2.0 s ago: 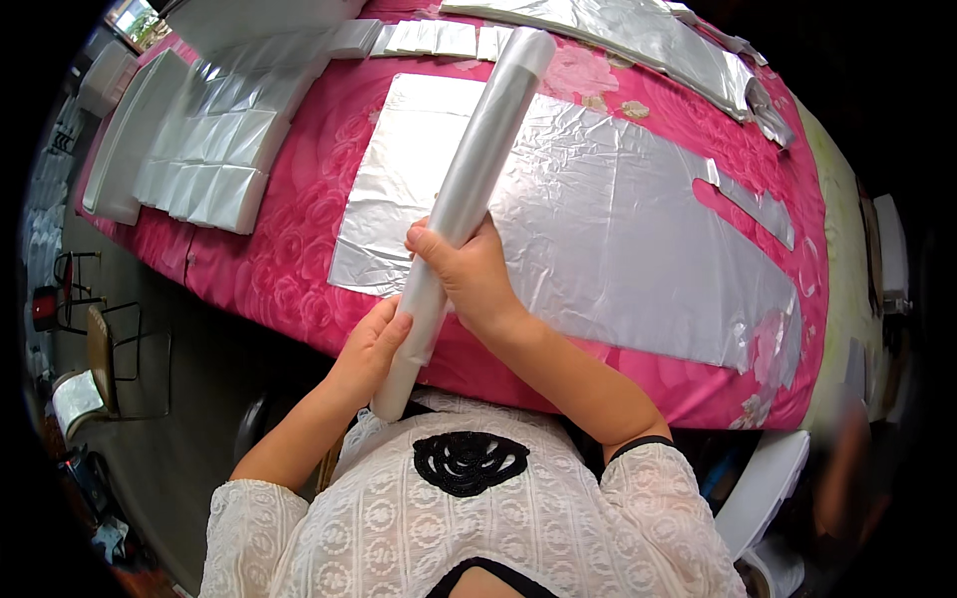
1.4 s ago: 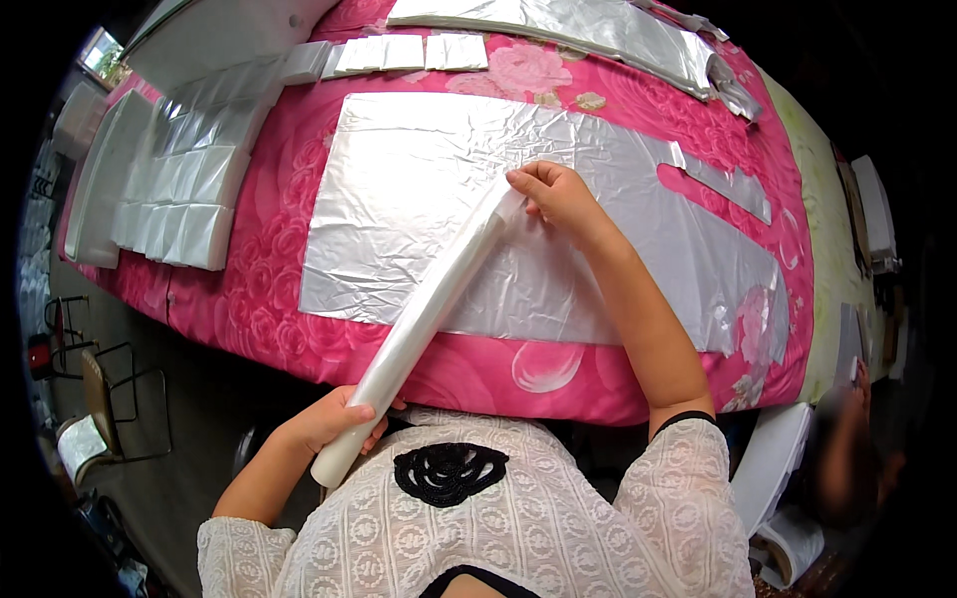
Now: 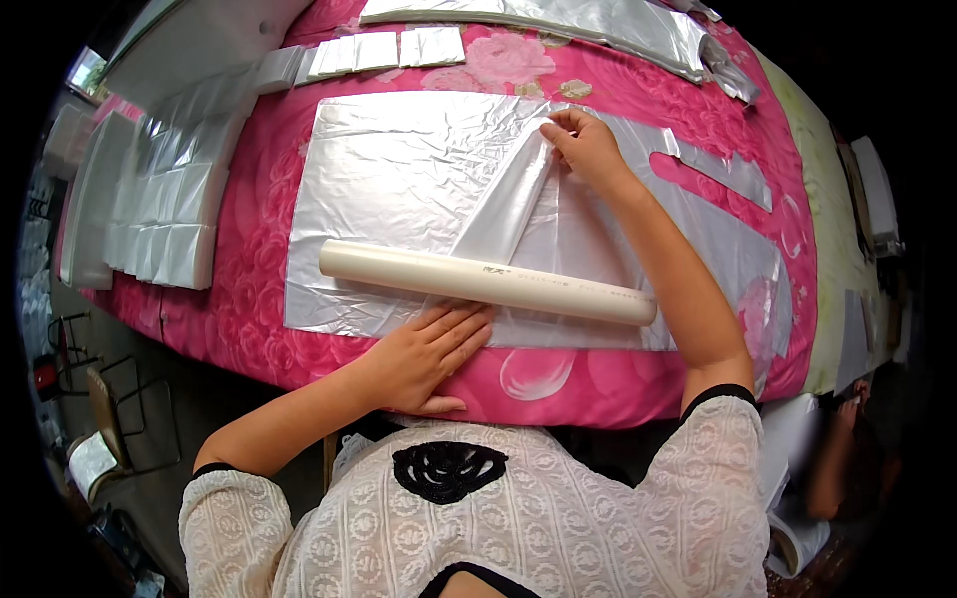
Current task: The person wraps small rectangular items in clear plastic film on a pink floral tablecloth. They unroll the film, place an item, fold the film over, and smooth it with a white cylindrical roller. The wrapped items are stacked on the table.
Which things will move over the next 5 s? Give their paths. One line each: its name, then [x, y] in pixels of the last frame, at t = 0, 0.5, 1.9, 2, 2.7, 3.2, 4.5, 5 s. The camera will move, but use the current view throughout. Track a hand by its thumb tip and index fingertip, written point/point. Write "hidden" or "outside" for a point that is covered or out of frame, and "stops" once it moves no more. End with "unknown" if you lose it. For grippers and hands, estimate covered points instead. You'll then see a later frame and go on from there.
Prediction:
white cylindrical roller: [487, 283] [550, 221] [502, 152] stops
clear plastic bag: [493, 232] [482, 258] [481, 273] [483, 204] [479, 285] [480, 283] [483, 289] [484, 223]
left hand: [471, 405]/[485, 328] [499, 429]/[502, 347] [280, 535]/[515, 503] unknown
right hand: [540, 127]/[545, 125] [560, 244]/[563, 201] [513, 303]/[485, 282] [511, 307]/[484, 286] [511, 302]/[484, 281] [510, 302]/[483, 280] [505, 319]/[489, 302] [507, 250]/[513, 271]

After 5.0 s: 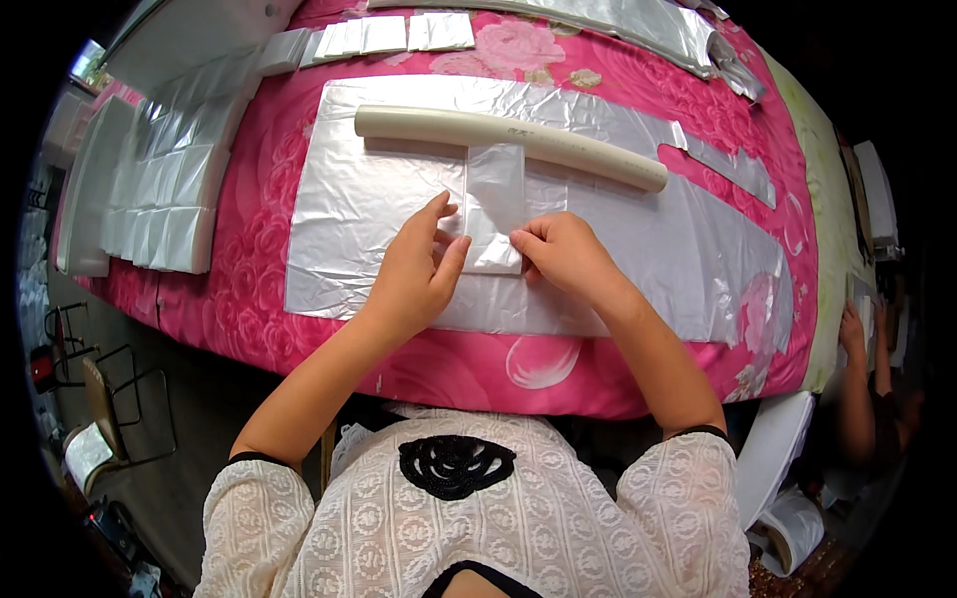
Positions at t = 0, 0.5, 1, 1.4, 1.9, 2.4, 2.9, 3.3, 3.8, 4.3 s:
clear plastic bag: [493, 209] [493, 210] [491, 214] [493, 290] [488, 244] [494, 241] [489, 245] [430, 305] [367, 372] [468, 34]
left hand: [465, 245]/[452, 203] [510, 320]/[487, 238] [476, 283]/[480, 257] [475, 355]/[488, 307] [470, 257]/[452, 215] [528, 290]/[488, 200] [500, 294]/[463, 207] [374, 403]/[386, 406] [365, 392]/[360, 368] [380, 380]/[374, 339]
right hand: [515, 237]/[520, 259] [512, 255]/[525, 230] [523, 251]/[503, 212] [522, 302]/[505, 291] [511, 248]/[523, 269] [510, 243]/[523, 269] [521, 266]/[534, 231] [389, 322]/[394, 254] [392, 348]/[393, 340] [479, 34]/[495, 39]

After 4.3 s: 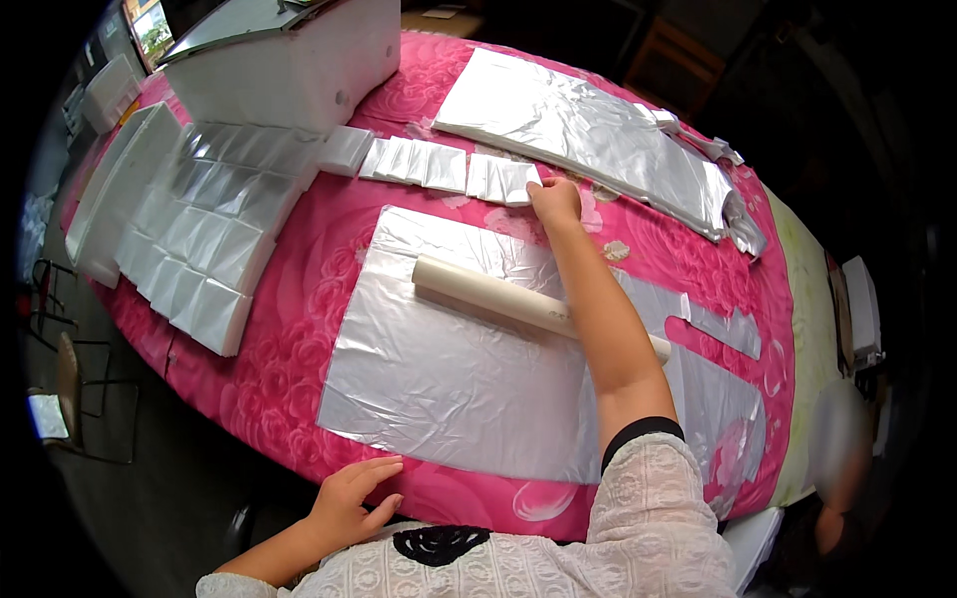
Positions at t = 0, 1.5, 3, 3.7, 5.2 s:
white cylindrical roller: [540, 309] [622, 425] stops
clear plastic bag: [538, 363] [538, 363] [494, 341] [503, 352] [558, 365]
left hand: [399, 499]/[399, 466] [603, 477]/[629, 418] [398, 360]/[396, 365] [602, 424]/[618, 378] [601, 417]/[620, 365]
right hand: [526, 180]/[537, 185] [744, 427]/[755, 416] [592, 517]/[614, 517] [590, 520]/[610, 517] [780, 292]/[752, 258]

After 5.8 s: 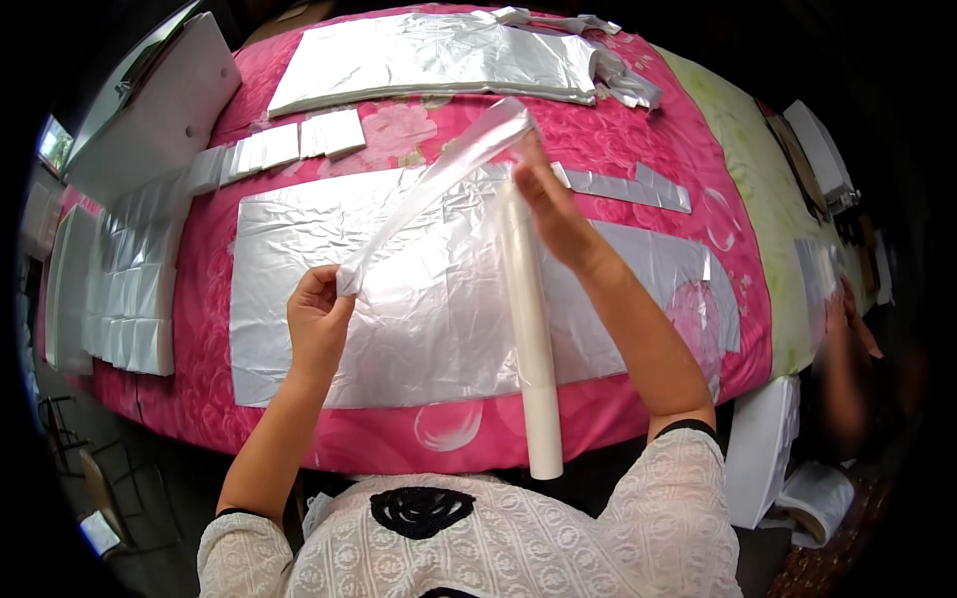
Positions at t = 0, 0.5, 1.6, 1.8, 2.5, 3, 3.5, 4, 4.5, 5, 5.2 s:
white cylindrical roller: [531, 326] [531, 326] [304, 331] [277, 322] [286, 326] [306, 339] [311, 347] [335, 415] [339, 413] [333, 477] [383, 452]
clear plastic bag: [411, 287] [392, 288] [309, 285] [289, 288] [298, 268] [317, 284] [324, 289] [351, 374] [358, 371] [486, 263] [441, 292]
left hand: [356, 282]/[351, 272] [284, 329]/[270, 292] [289, 422]/[266, 388] [314, 450]/[266, 412] [317, 464]/[323, 428] [329, 457]/[335, 434] [296, 416]/[323, 408] [315, 482]/[337, 474] [327, 489]/[335, 473] [297, 533]/[308, 515] [303, 505]/[304, 469]
right hand: [515, 167]/[524, 126] [649, 218]/[647, 226] [296, 354]/[279, 309] [252, 350]/[238, 314] [237, 311]/[259, 280] [264, 326]/[283, 303] [273, 348]/[294, 324] [407, 206]/[410, 208] [367, 280]/[376, 285] [540, 175]/[542, 184] [481, 187]/[484, 193]

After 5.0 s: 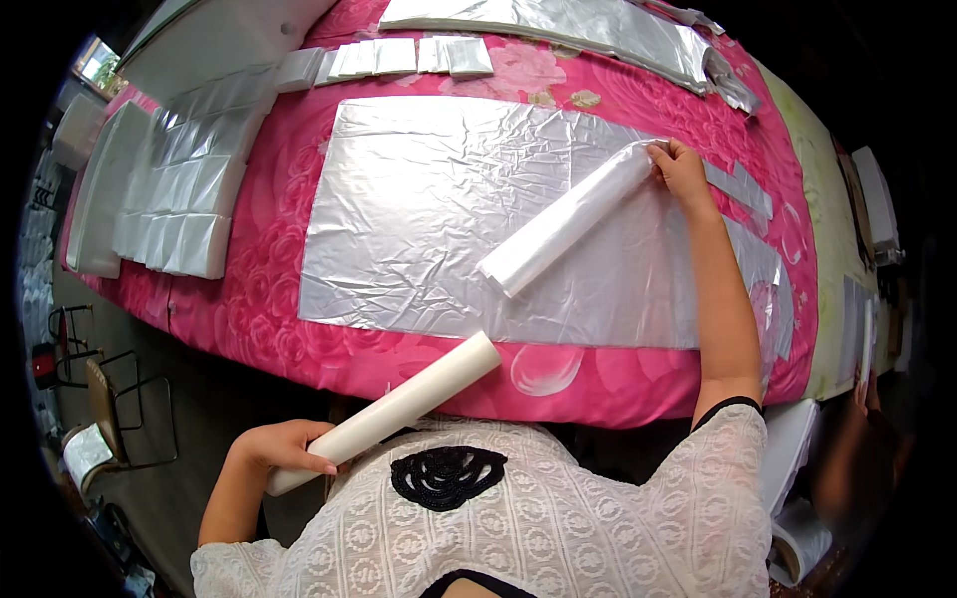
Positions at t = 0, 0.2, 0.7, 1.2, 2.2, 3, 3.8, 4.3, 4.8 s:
white cylindrical roller: [389, 414] [457, 391] [488, 273] [490, 292] [517, 155] stops
clear plastic bag: [568, 220] [522, 239] [501, 232] [493, 255] [493, 266] [491, 287] [492, 241] stops
left hand: [338, 473]/[350, 453] [358, 442]/[362, 402] [475, 395]/[499, 328] [499, 419]/[504, 339] [495, 422]/[522, 363] [461, 390]/[469, 373] [455, 280]/[460, 246] [499, 337]/[489, 261] [472, 300]/[480, 280]
right hand: [647, 146]/[647, 154] [596, 142]/[595, 148] [534, 146]/[540, 152] [507, 310]/[493, 267] [531, 170]/[515, 134] [515, 326]/[490, 302] [517, 275]/[514, 279] [511, 275]/[524, 266] [519, 272]/[510, 234]

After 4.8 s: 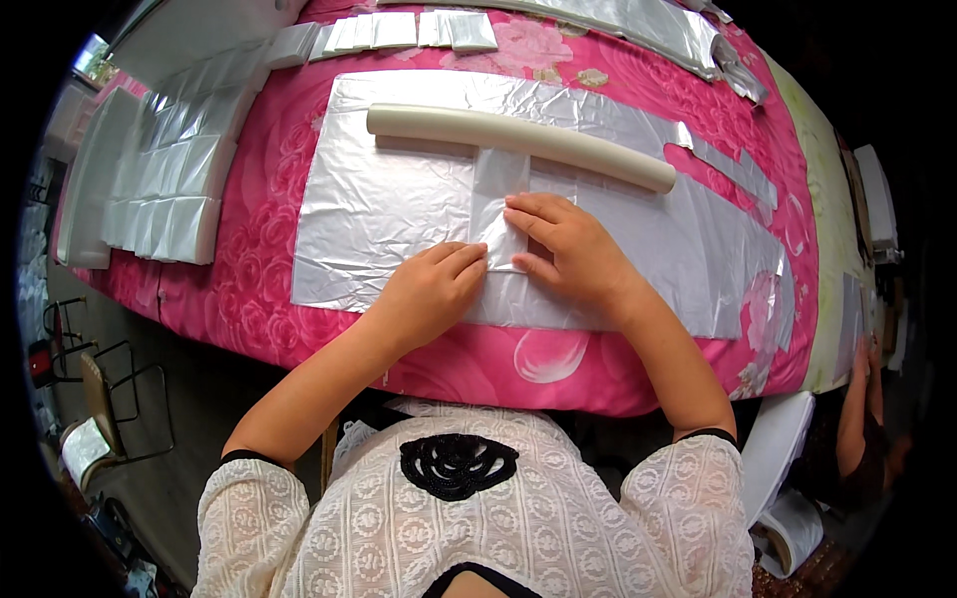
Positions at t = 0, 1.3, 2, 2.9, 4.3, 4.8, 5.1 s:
white cylindrical roller: [525, 138] [525, 138] [525, 138] [525, 138] [535, 232] [588, 256] [608, 268]
clear plastic bag: [498, 214] [501, 247] [510, 244] hidden [483, 29] stops
left hand: [474, 282]/[483, 262] [467, 255]/[451, 194] [540, 317]/[502, 213] [372, 401]/[375, 389] [531, 320]/[524, 243] [612, 330]/[611, 252] [616, 344]/[626, 268]
right hand: [525, 255]/[515, 214] [525, 249]/[532, 277] [536, 279]/[551, 272] [360, 394]/[350, 376] [577, 305]/[581, 265] [749, 263]/[754, 241] [766, 271]/[769, 266]

